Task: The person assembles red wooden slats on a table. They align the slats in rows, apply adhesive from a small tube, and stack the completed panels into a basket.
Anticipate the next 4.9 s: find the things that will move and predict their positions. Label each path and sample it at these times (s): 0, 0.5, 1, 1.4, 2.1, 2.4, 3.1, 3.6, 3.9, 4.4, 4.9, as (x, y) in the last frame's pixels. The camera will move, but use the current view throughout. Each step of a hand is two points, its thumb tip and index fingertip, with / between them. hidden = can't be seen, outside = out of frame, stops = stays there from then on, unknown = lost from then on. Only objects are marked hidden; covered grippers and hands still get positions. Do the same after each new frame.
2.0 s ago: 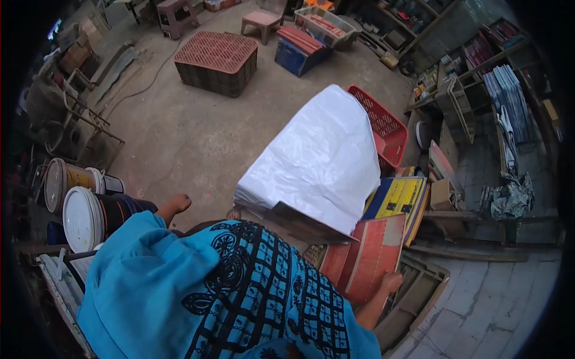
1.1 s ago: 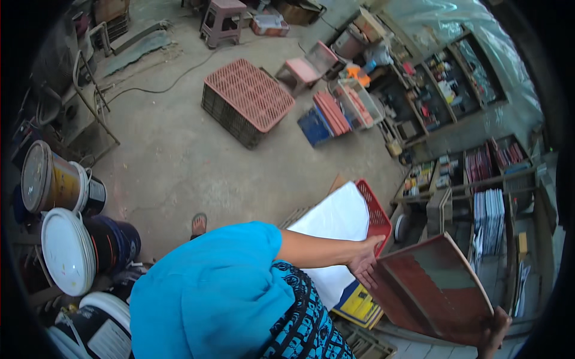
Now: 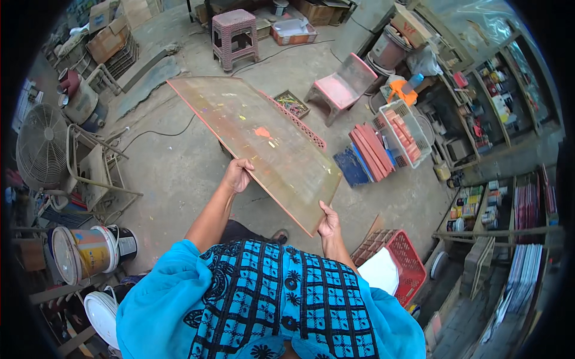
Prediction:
large paint-stained board: (265, 144) (269, 125) (263, 140) (266, 136) (252, 142) (229, 144) (228, 130) (223, 128) stops
square tray of colorful sticks: (291, 104) (291, 104) (291, 104) (291, 104) (291, 104) (291, 104) (291, 104) (293, 115) (293, 115) (297, 125) (297, 125)
small pink plastic chair: (341, 87) (341, 87) (341, 87) (341, 87) (341, 87) (341, 87) (341, 87) (341, 87) (341, 87) (341, 87) (356, 99)
left hand: (248, 167)/(255, 159) (255, 148)/(264, 146) (251, 177)/(255, 182) (235, 132)/(231, 126) (189, 141)/(188, 142) (166, 173)/(167, 179) (250, 115)/(241, 107) (248, 111)/(241, 103) (247, 113)/(240, 105) (244, 115)/(237, 107) (239, 115)/(227, 114)
right hand: (319, 203)/(318, 193) (311, 167)/(316, 161) (302, 189)/(304, 188) (311, 195)/(315, 200) (301, 158)/(303, 164) (270, 119)/(277, 118) (293, 123)/(295, 122) (309, 119)/(307, 116) (306, 129)/(303, 126) (309, 130)/(307, 124) (374, 72)/(378, 71)

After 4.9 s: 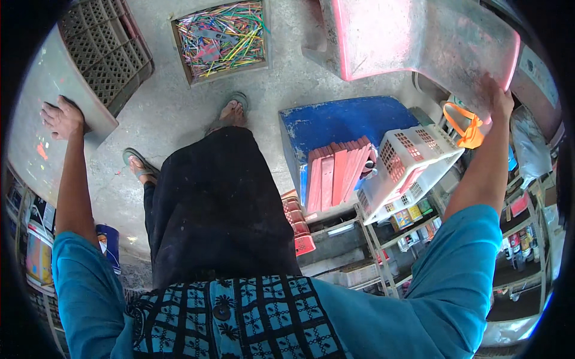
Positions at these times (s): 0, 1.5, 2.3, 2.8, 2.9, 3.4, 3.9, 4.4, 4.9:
square tray of colorful sticks: (222, 40) (222, 40) (222, 40) (222, 40) (222, 40) (222, 40) (222, 40) (233, 26) (291, 50)
small pink plastic chair: (409, 40) (231, 235) (221, 260) (218, 220) (218, 211) (218, 182) hidden hidden hidden
left hand: (61, 94)/(45, 103) (59, 213)/(61, 203) (104, 249)/(102, 240) (128, 264)/(129, 258) (151, 263)/(150, 257) (198, 229)/(198, 225) (166, 184)/(167, 175) (157, 155)/(156, 144) (80, 179)/(72, 168)
right hand: (493, 78)/(497, 80) (241, 273)/(243, 268) (182, 274)/(185, 271) (234, 293)/(234, 285) (238, 249)/(234, 244) (215, 212)/(211, 196) (223, 99)/(226, 100) (274, 40)/(285, 39) (328, 66)/(340, 66)

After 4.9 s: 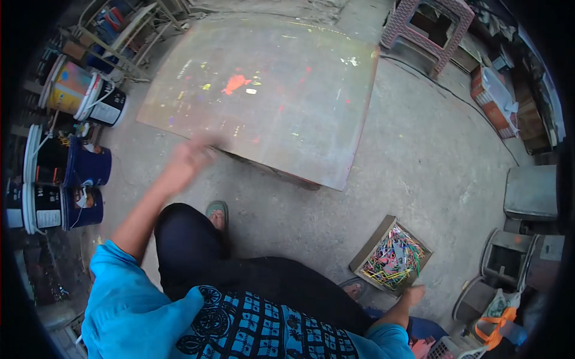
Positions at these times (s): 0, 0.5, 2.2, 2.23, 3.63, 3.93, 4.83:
large paint-stained board: (261, 92) (256, 86) (302, 154) stops
thin metal nail: hidden hidden hidden hidden hidden (416, 264) (365, 269)
flat gray metal tool: (399, 253) hidden hidden hidden hidden hidden (402, 273)
left hand: (209, 157)/(215, 141) (152, 107)/(153, 104) (328, 195)/(341, 167) (335, 201)/(348, 173) (343, 215)/(361, 184) (346, 216)/(360, 184) (358, 282)/(376, 273)
right hand: (412, 279)/(420, 282) (349, 135)/(351, 137) (434, 271)/(436, 266) (423, 270)/(425, 265) (405, 256)/(407, 261) (414, 263)/(416, 268) (392, 286)/(389, 284)

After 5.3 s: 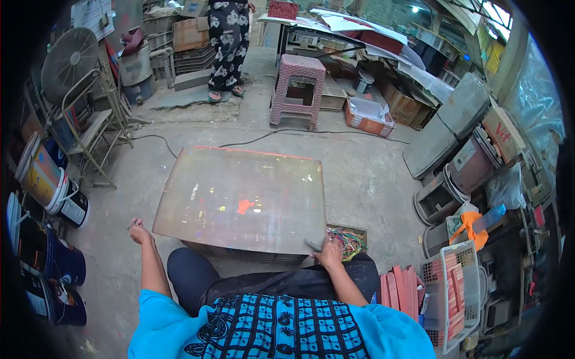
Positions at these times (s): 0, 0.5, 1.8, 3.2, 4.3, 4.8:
thin metal nail: (134, 224) (147, 221) (278, 149) (283, 146) stops
flat gray metal tool: (314, 246) (315, 247) (294, 236) (297, 230) (294, 137) (298, 134)
left hand: (133, 218)/(136, 215) (142, 219)/(146, 215) (274, 149)/(277, 154) (282, 151)/(281, 154) (288, 152)/(286, 154) (288, 153)/(286, 155)
right hand: (312, 257)/(328, 239) (314, 258)/(329, 238) (295, 244)/(293, 244) (304, 233)/(300, 236) (311, 137)/(312, 142) (312, 137)/(313, 143)

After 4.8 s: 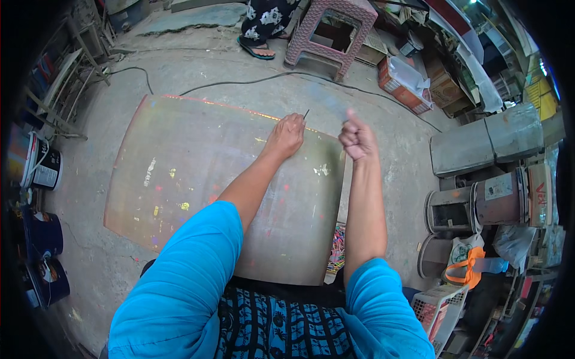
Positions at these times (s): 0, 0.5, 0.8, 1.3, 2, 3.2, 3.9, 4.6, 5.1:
flat gray metal tool: (327, 101) (357, 116) (343, 115) (322, 113) (312, 233) (234, 222) stops
red wooden slat: hidden hidden hidden hidden hidden hidden (461, 308) (307, 142) (298, 127)
left hand: (303, 123)/(300, 123) (304, 122)/(300, 120) (304, 123)/(300, 122) (304, 123)/(301, 121) (272, 136)/(269, 121) (275, 246)/(282, 225) (267, 230)/(269, 210) (276, 238)/(274, 215) (278, 240)/(274, 214)
right hand: (347, 111)/(347, 120) (349, 112)/(350, 119) (354, 107)/(357, 118) (346, 114)/(348, 124) (326, 239)/(322, 242) (431, 322)/(435, 312) (464, 302)/(469, 298) (306, 146)/(308, 136) (320, 140)/(323, 132)

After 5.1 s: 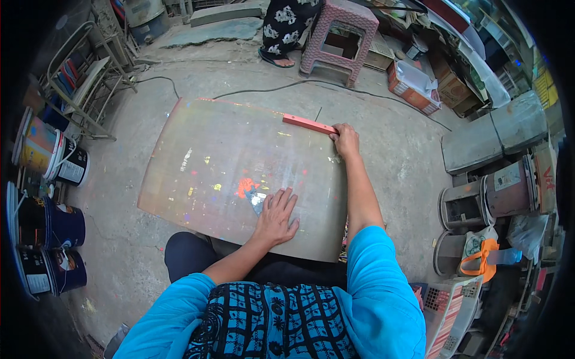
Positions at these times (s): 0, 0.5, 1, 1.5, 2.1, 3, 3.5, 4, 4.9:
red wooden slat: (312, 125) (327, 130) stops
bunch of red wooden slats: hidden hidden hidden (461, 313) (461, 313) (461, 301) (464, 304) (503, 339) outside
left hand: (297, 220)/(294, 196) (294, 218)/(292, 196) (284, 208)/(289, 192) (312, 224)/(322, 208) (319, 236)/(325, 219) (325, 240)/(330, 223) unknown
right hand: (331, 136)/(334, 129) outside unknown

